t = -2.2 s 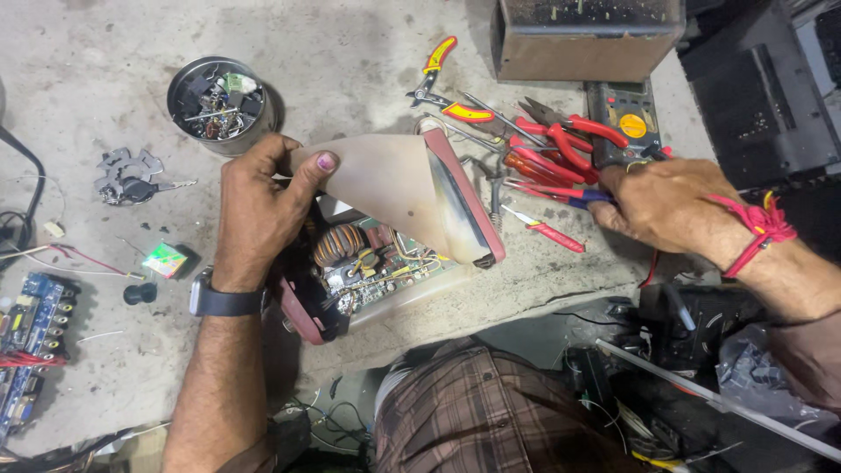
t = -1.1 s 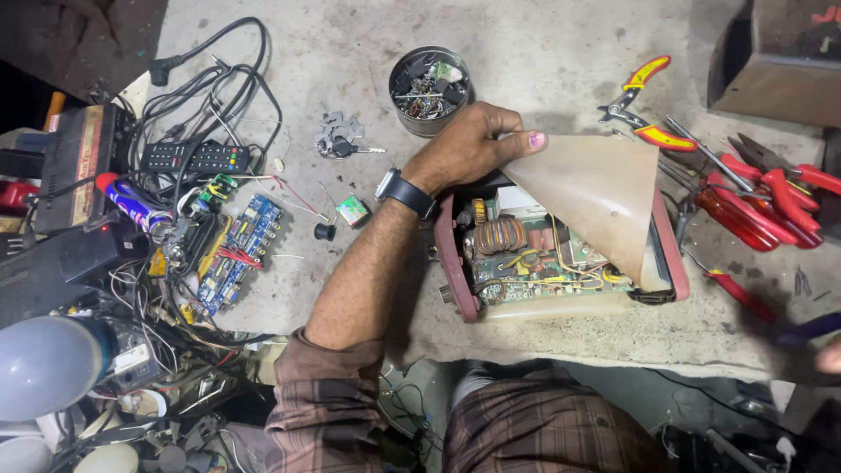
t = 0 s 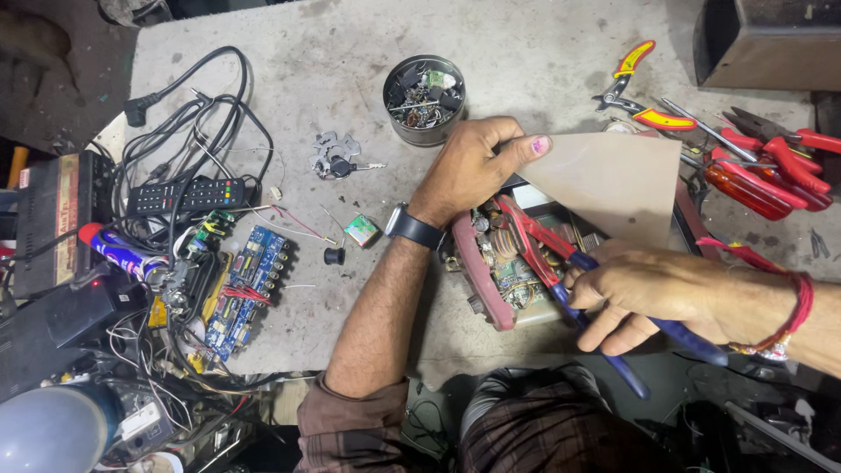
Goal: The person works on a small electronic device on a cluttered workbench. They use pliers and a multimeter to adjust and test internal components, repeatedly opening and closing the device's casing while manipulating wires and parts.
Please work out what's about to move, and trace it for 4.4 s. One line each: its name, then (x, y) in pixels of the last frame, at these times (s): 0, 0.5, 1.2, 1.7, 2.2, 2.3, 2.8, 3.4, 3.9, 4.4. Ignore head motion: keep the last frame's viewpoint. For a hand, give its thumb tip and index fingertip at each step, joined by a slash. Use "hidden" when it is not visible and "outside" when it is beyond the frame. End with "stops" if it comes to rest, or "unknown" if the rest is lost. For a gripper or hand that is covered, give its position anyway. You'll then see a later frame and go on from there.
red and blue water pump pliers: (559, 273) (554, 272) (558, 273) (548, 275) (555, 273) (555, 272) (559, 268) (539, 302) (530, 318) (548, 294)
large red-handled combination pliers: (786, 145) (786, 145) (786, 145) (786, 145) (786, 145) (786, 145) (786, 145) (786, 145) (786, 145) (802, 132)
translucent beige plastic cover sheet: (615, 184) (623, 179) (629, 175) (615, 215) (592, 234) stops
open electronic device with maroon ends: (565, 250) (567, 244) (583, 238) (581, 243) (564, 238) stops
left hand: (544, 144)/(518, 161) (551, 140)/(519, 157) (557, 133)/(516, 148) (555, 161)/(529, 136) (546, 335)/(553, 330) (549, 330)/(579, 331) (550, 280)/(603, 303) (551, 372)/(570, 346) (539, 384)/(571, 353) (562, 347)/(604, 341)
right hand: (572, 293)/(578, 297) (590, 321)/(578, 316) (597, 334)/(578, 316) (586, 338)/(553, 325) (617, 331)/(565, 321) (609, 329)/(562, 324) (602, 297)/(591, 340) (595, 373)/(579, 400) (676, 413)/(650, 404) (791, 189)/(782, 173)

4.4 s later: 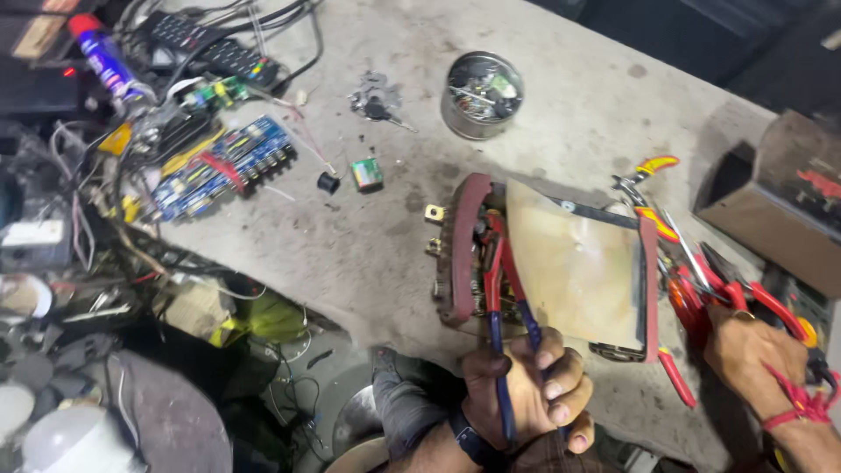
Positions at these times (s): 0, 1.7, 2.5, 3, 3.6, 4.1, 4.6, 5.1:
red and blue water pump pliers: (507, 309) (496, 312) (509, 303) (498, 316) (495, 338) (495, 322) stops
large red-handled combination pliers: (742, 292) outside (689, 306) (534, 313) (509, 272) (505, 309) (721, 346) (710, 329)
left hand: (496, 359)/(535, 369) (481, 342)/(520, 358) (505, 348)/(535, 367) (499, 359)/(553, 359) (505, 366)/(539, 368) (496, 375)/(510, 385) (487, 376)/(517, 393) (488, 368)/(521, 382)
right hand: (713, 333)/(712, 317) outside (810, 361)/(826, 321) (617, 402)/(555, 349) (538, 291)/(511, 313) (534, 383)/(512, 384) (710, 415)/(699, 396) (693, 387)/(703, 365)

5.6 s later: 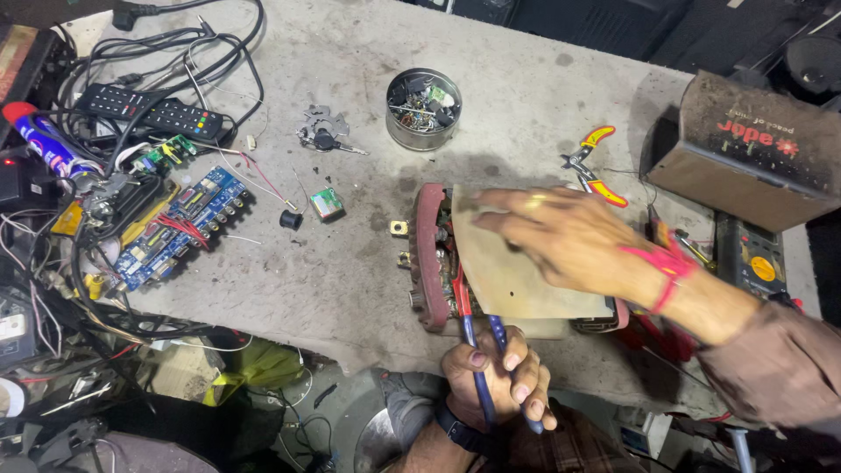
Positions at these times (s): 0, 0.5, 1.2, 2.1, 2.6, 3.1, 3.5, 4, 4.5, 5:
red and blue water pump pliers: (476, 318) (478, 309) (472, 314) (471, 311) (458, 316) (471, 338) (337, 267) (167, 271) (350, 223) (386, 218)
translucent beige plastic cover sheet: (519, 269) (563, 253) (548, 255) (560, 244) (560, 239) stops
left hand: (472, 362)/(505, 366) (479, 362)/(512, 367) (464, 372)/(497, 383) (463, 343)/(517, 341) (510, 390)/(457, 331) (470, 438)/(472, 422) (323, 414)/(330, 390) (255, 390)/(216, 406) (346, 289)/(346, 278) (370, 260)/(363, 246)
right hand: (534, 247)/(486, 219) (599, 229)/(580, 228) (522, 295)/(547, 230) (536, 298)/(553, 233) (537, 294)/(552, 230) (532, 301)/(551, 231) (540, 306)/(557, 237) (548, 307)/(563, 238) (549, 304)/(567, 238) (535, 311)/(556, 239)

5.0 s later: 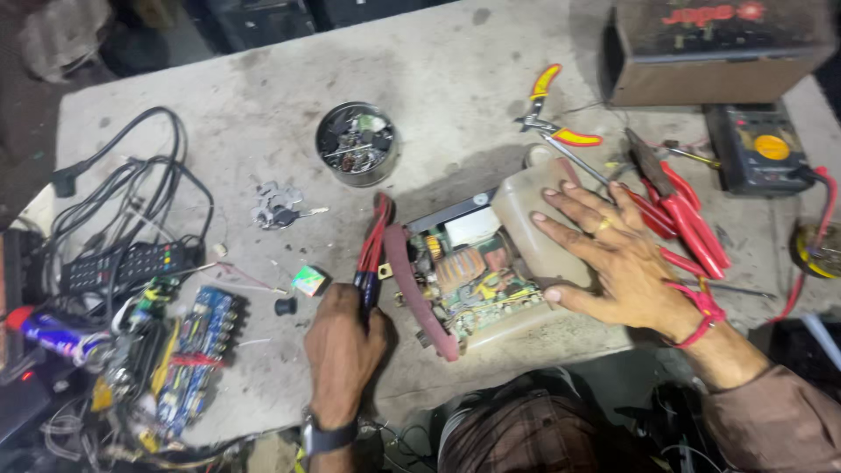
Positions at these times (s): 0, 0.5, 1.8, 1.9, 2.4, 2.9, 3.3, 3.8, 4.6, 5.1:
red and blue water pump pliers: (371, 263) (357, 287) stops
large red-handled combination pliers: (674, 200) (674, 200) (820, 412) (790, 428) (554, 384) (558, 391) (567, 382) (572, 385) (574, 396) (579, 389)
translucent beige plastic cover sheet: (536, 221) (565, 235) (581, 245) (581, 246) (588, 248) (595, 253) (592, 259) (594, 259) (590, 257) (591, 266)
open electronic device with maroon ends: (484, 263) (495, 275) (499, 290) (502, 288) (497, 291) (499, 300) stops
left hand: (372, 309)/(361, 298) (505, 261)/(541, 233) (518, 258)/(560, 215) (521, 247)/(561, 213) (545, 257)/(586, 229) (554, 288)/(603, 257) (549, 298)/(603, 261) stops
right hand: (545, 298)/(536, 221) (566, 296)/(608, 188) outside outside/(804, 469) outside/(537, 440) outside/(548, 393) (565, 424)/(577, 405) (539, 411)/(560, 433) (564, 431)/(581, 449) (548, 430)/(563, 432)

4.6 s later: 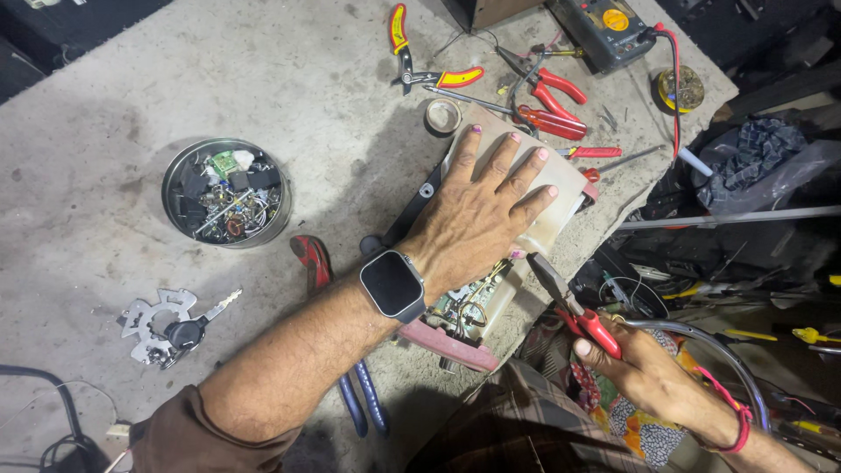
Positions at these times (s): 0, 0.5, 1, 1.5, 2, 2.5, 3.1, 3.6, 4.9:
large red-handled combination pliers: (578, 315) (577, 306) (573, 304) (562, 296) (545, 285) (552, 291) (546, 289) (531, 277) (542, 267)
translucent beige plastic cover sheet: (539, 191) (545, 198) (543, 196) (545, 196) (548, 195) (548, 196) (548, 197) (552, 195) (555, 198)
open electronic device with maroon ends: (480, 279) (479, 279) (475, 272) (479, 269) (484, 268) (490, 268) (485, 264) (471, 258) (487, 262)
left hand: (520, 248)/(552, 189) (527, 251)/(548, 190) (509, 219)/(530, 190) (508, 208)/(530, 185) (505, 192)/(533, 173) (508, 183)/(525, 185) (492, 188)/(530, 177) (477, 171)/(546, 139) (494, 172)/(552, 149)
right hand: (578, 346)/(592, 348) (563, 352)/(572, 344) (582, 357)/(579, 299) (578, 338)/(600, 349) (565, 321)/(541, 315) (554, 327)/(551, 313) (534, 334)/(541, 328) (532, 308)/(549, 319) (520, 327)/(541, 312)

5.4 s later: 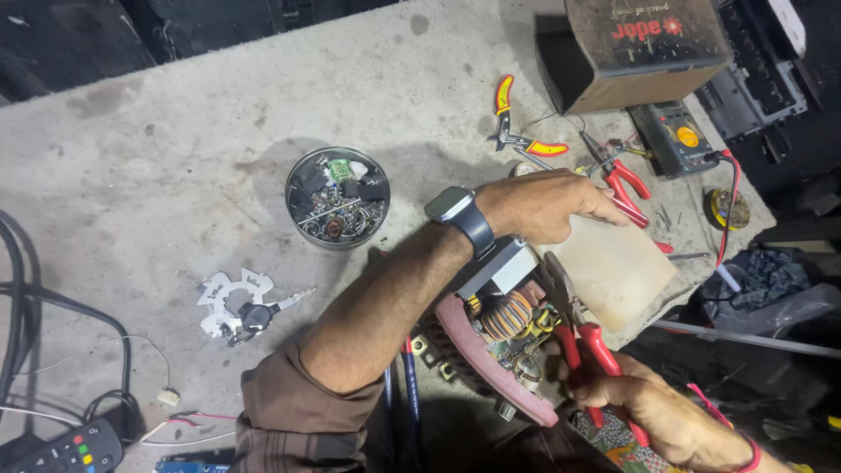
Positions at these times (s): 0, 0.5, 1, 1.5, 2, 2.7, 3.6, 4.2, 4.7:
large red-handled combination pliers: (578, 328) (574, 332) (571, 321) (574, 311) (580, 337) (591, 341) (662, 390) (681, 268) (627, 213)
open electronic device with maroon ends: (532, 315) (529, 306) (530, 308) (536, 316) (539, 322) (549, 330) (536, 303) (551, 296) (551, 296)
left hand: (559, 225)/(629, 223) (564, 223)/(641, 217) (556, 219)/(585, 196) (566, 226)/(584, 205) (563, 225)/(590, 201) (580, 215)/(595, 198) (550, 237)/(595, 181) (512, 272)/(483, 180) (434, 438)/(387, 429)
right hand: (578, 394)/(562, 374) (570, 375)/(578, 372) (584, 352)/(555, 354) (578, 346)/(566, 342) (589, 373)/(566, 356) (558, 404)/(575, 387) (673, 459)/(638, 405) (673, 308)/(673, 295) (611, 244)/(608, 230)

